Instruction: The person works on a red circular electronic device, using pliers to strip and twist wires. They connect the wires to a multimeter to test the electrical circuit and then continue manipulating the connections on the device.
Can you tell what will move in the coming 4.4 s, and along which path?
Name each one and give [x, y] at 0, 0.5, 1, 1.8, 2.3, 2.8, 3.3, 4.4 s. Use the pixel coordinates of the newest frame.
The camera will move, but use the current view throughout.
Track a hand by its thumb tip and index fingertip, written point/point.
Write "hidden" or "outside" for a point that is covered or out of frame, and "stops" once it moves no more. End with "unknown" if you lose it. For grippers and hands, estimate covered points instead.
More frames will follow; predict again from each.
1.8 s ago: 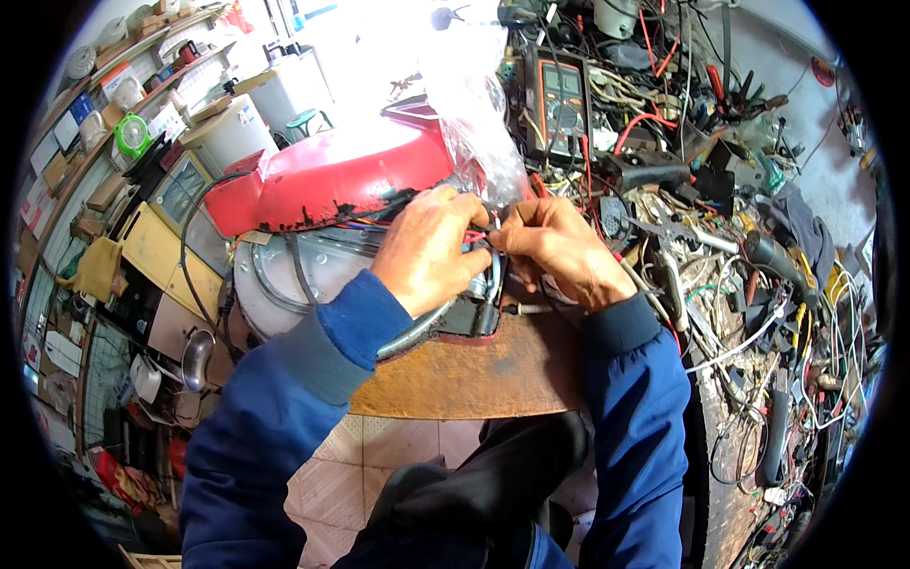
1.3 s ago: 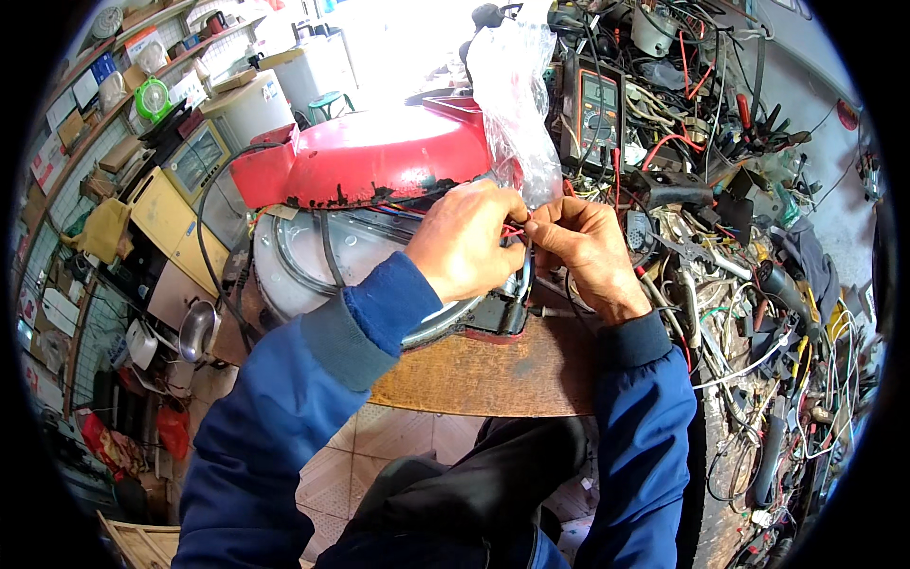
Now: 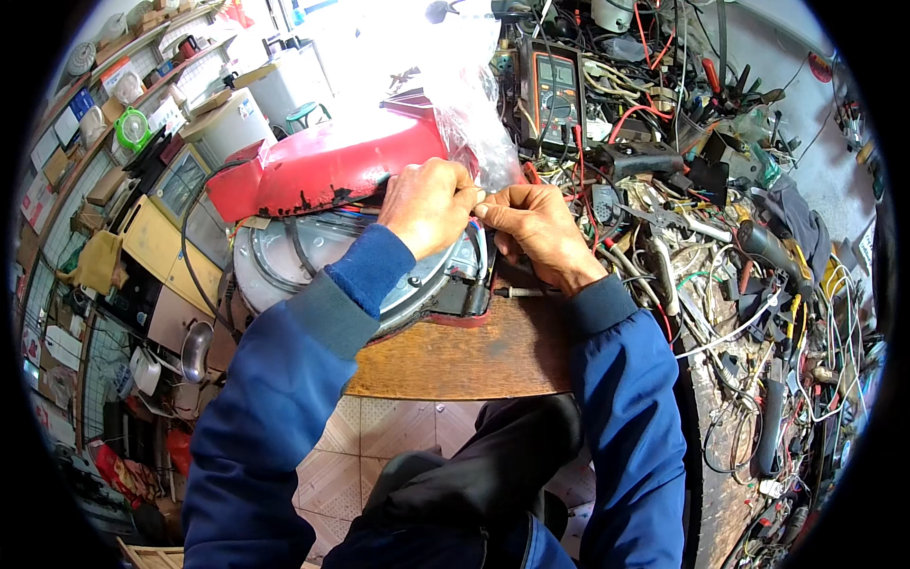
left hand: [477, 192]/[463, 195] [472, 191]/[459, 196] [466, 193]/[452, 194] [465, 195]/[451, 195] [468, 198]/[456, 196] [470, 192]/[457, 193] [473, 190]/[455, 197] [456, 218]/[455, 205]
right hand: [477, 204]/[480, 220] [471, 207]/[476, 218] [477, 258]/[483, 244] [480, 257]/[482, 242] [478, 254]/[487, 243] [470, 212]/[473, 220] [477, 215]/[485, 226] [480, 221]/[477, 218]

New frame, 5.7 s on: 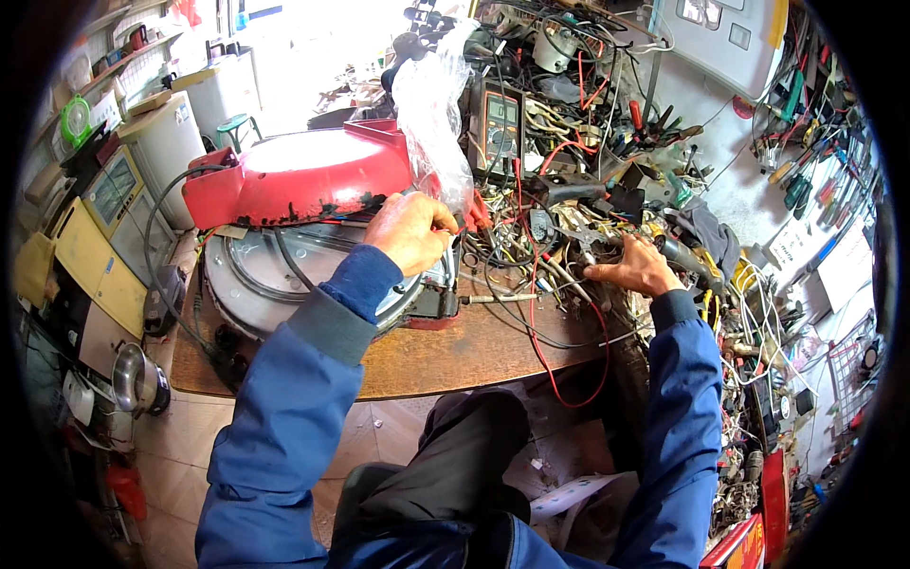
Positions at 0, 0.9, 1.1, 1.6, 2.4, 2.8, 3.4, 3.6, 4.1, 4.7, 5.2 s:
metal wire-stripping pliers: [603, 248] [628, 205] [593, 233] [504, 282] [484, 282] stops
right hand: [589, 275]/[629, 239] [633, 212]/[620, 217] [578, 259]/[580, 257] [510, 317]/[539, 290] [489, 316]/[515, 298] stops

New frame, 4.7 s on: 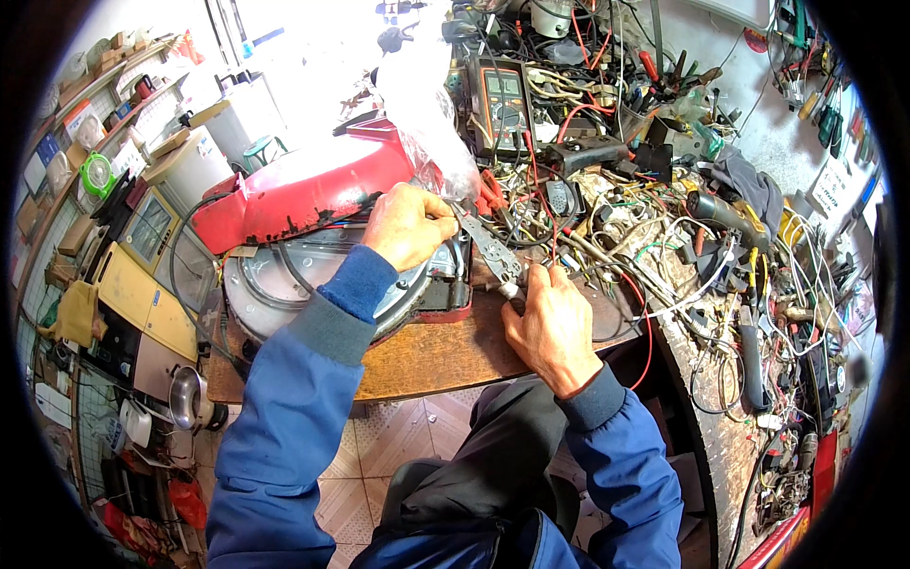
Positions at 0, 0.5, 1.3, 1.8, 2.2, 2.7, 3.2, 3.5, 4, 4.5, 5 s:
right hand: [508, 309]/[535, 283] [514, 305]/[536, 284] [513, 305]/[538, 284] [508, 307]/[536, 290] [508, 308]/[535, 289] [511, 304]/[536, 270] [516, 299]/[539, 276] [508, 302]/[535, 282] [508, 301]/[534, 287] [489, 310]/[527, 298] [493, 308]/[523, 301]

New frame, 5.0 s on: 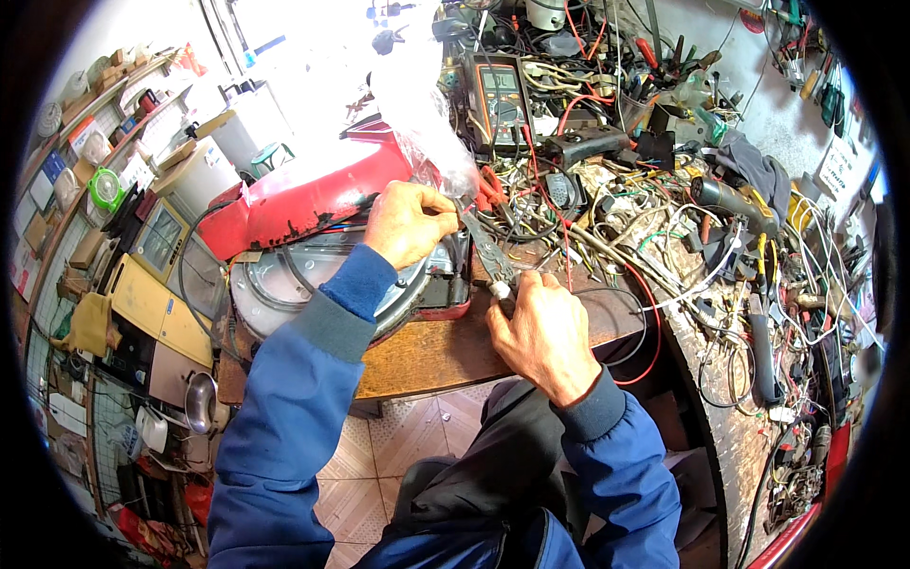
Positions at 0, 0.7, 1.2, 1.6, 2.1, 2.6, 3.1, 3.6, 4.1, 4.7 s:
metal wire-stripping pliers: [496, 267] [500, 266] [499, 266] [502, 268] [501, 266] [510, 267] [622, 213] [598, 264] [481, 289] [458, 295]
thin red and blue wires: [455, 209] [457, 210] [456, 210] [454, 210] [455, 211] [460, 215] [458, 222] [434, 219] [418, 220] [405, 230]
left hand: [451, 223]/[450, 216] [454, 224]/[454, 215] [453, 224]/[451, 216] [452, 225]/[452, 220] [457, 229]/[454, 223] [479, 235]/[459, 231] [478, 244]/[459, 225] [420, 229]/[421, 210] [414, 234]/[414, 219] [411, 250]/[413, 233]
right hand: [495, 304]/[526, 296] [504, 304]/[532, 290] [504, 308]/[533, 288] [505, 307]/[533, 287] [505, 305]/[533, 289] [516, 300]/[539, 301] [595, 233]/[589, 244] [579, 287]/[587, 277] [486, 326]/[512, 313] [464, 338]/[490, 289]

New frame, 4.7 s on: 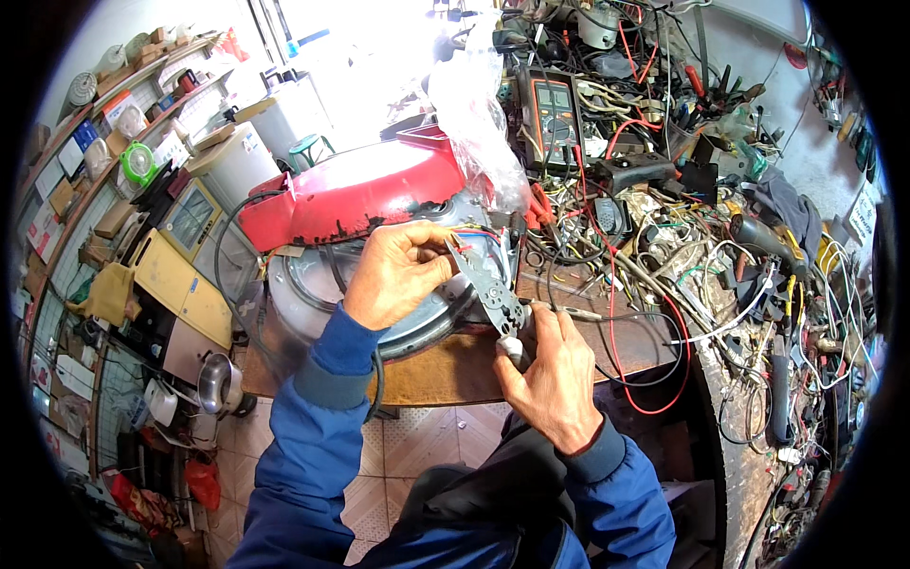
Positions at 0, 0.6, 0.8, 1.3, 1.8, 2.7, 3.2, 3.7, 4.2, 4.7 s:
metal wire-stripping pliers: [502, 312] [496, 306] [496, 307] [495, 307] [497, 306] [501, 292] [499, 282] [501, 278] [498, 313] [573, 278]
left hand: [460, 263]/[463, 246] [462, 263]/[462, 249] [460, 266]/[462, 253] [458, 265]/[461, 254] [457, 265]/[460, 254] [452, 263]/[458, 254] [453, 266]/[465, 248] [455, 262]/[465, 243] [486, 281]/[475, 259] [488, 278]/[450, 265]
right hand: [503, 355]/[534, 308] [506, 345]/[527, 305] [504, 346]/[524, 308] [505, 349]/[527, 307] [500, 352]/[527, 307] [515, 330]/[536, 279] [528, 314]/[537, 268] [533, 313]/[538, 269] [507, 345]/[520, 326] [560, 303]/[567, 301]

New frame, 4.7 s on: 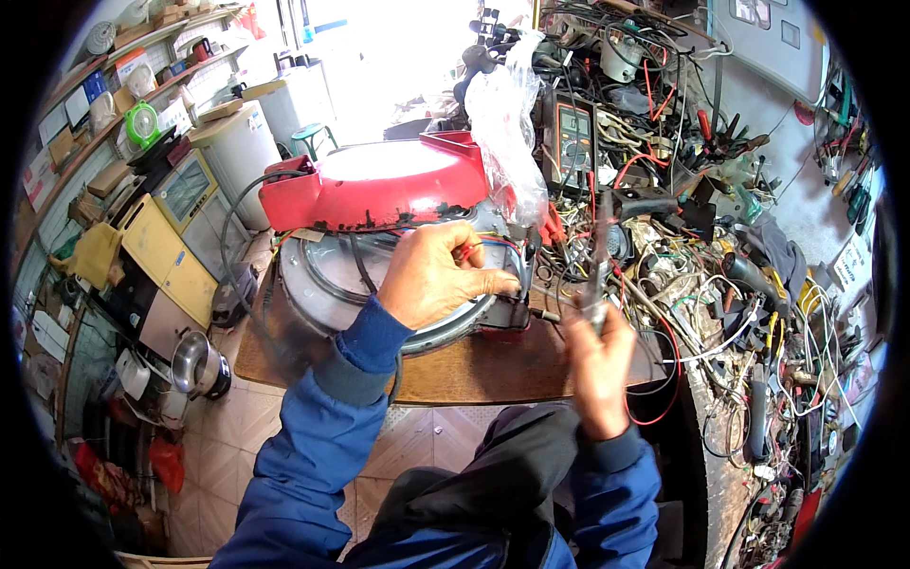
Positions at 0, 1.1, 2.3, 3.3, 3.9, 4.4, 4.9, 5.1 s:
metal wire-stripping pliers: [596, 292] [729, 275] stops
thin red and blue wires: [469, 249] [501, 234] [502, 241] stops
left hand: [507, 285]/[472, 269] [493, 238]/[499, 229] [496, 242]/[499, 240] [493, 246]/[499, 241] [499, 253]/[499, 244] [499, 250]/[500, 244] stops
right hand: [569, 315]/[574, 314] [512, 249]/[509, 248] stops

